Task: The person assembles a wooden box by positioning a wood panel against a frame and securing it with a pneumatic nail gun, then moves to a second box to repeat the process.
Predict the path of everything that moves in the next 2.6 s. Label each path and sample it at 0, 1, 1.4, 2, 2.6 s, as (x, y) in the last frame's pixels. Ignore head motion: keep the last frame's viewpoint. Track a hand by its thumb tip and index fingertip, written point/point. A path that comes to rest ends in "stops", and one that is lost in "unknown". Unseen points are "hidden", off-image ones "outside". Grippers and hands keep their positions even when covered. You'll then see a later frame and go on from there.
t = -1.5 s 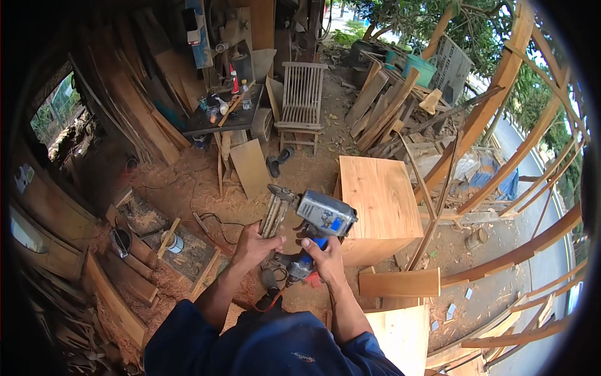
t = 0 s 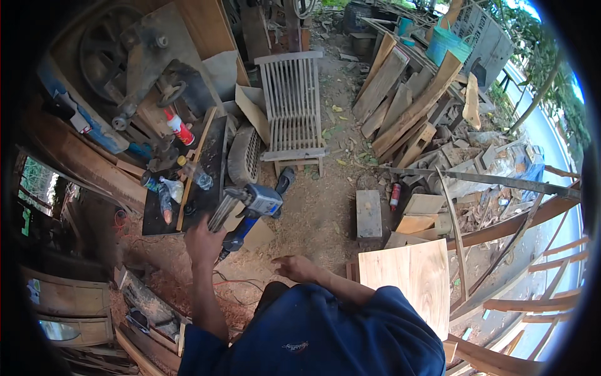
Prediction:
blue and grey pneumatic nail gun: (251, 208) (293, 148) (288, 146) hidden hidden
left hand: (219, 225)/(211, 216) (283, 146)/(278, 147) (277, 146)/(271, 143) (352, 176)/(355, 172) (373, 289)/(394, 293)
right hand: (278, 271)/(275, 261) (349, 246)/(353, 252) (345, 232)/(350, 238) (313, 273)/(323, 275) (242, 261)/(243, 265)

